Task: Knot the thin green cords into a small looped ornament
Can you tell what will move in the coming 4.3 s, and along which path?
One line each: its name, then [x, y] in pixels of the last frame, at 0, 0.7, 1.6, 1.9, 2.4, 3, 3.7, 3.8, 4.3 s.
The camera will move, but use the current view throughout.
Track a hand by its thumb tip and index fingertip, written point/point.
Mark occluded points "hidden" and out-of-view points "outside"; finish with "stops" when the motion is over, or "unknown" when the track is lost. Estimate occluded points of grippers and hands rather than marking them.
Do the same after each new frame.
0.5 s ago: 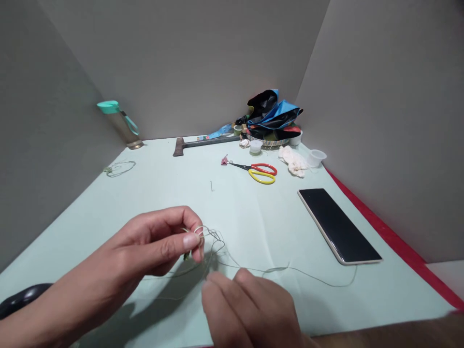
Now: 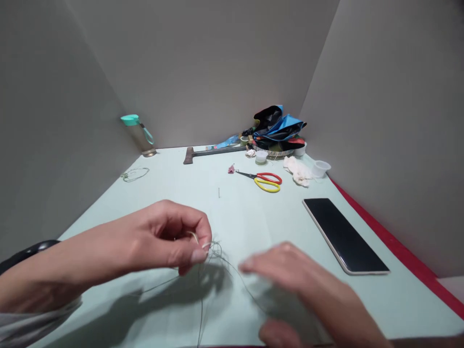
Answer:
thin green cords with looped knot: [210, 248] [219, 265] [231, 264] [227, 264] [226, 264] [225, 265] [235, 274] [239, 271] [253, 243]
left hand: [218, 262]/[192, 263] [227, 288]/[203, 282] [244, 265]/[216, 276] [247, 269]/[215, 275] [233, 276]/[210, 275] [236, 267]/[209, 273] [229, 194]/[216, 196] [230, 172]/[223, 170] [246, 187]/[237, 198]
right hand: [238, 302]/[227, 258] [212, 262]/[235, 285] [230, 257]/[244, 282] [220, 271]/[239, 277] [233, 272]/[237, 278] [230, 275]/[233, 284] [249, 273]/[254, 279] [255, 269]/[260, 275] [260, 248]/[264, 254]

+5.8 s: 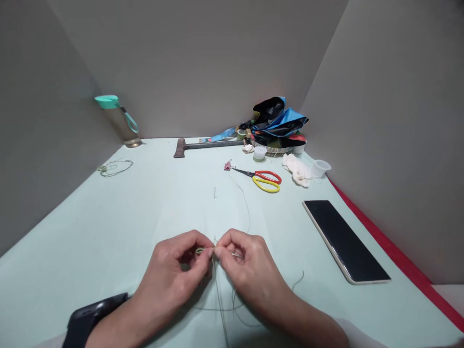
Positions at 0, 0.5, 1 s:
thin green cords with looped knot: [214, 248] [211, 244] [207, 239]
left hand: [214, 249]/[215, 262] [217, 240]/[209, 255] [216, 235]/[204, 246]
right hand: [215, 250]/[217, 261] [216, 247]/[221, 260] [315, 229]/[324, 249]

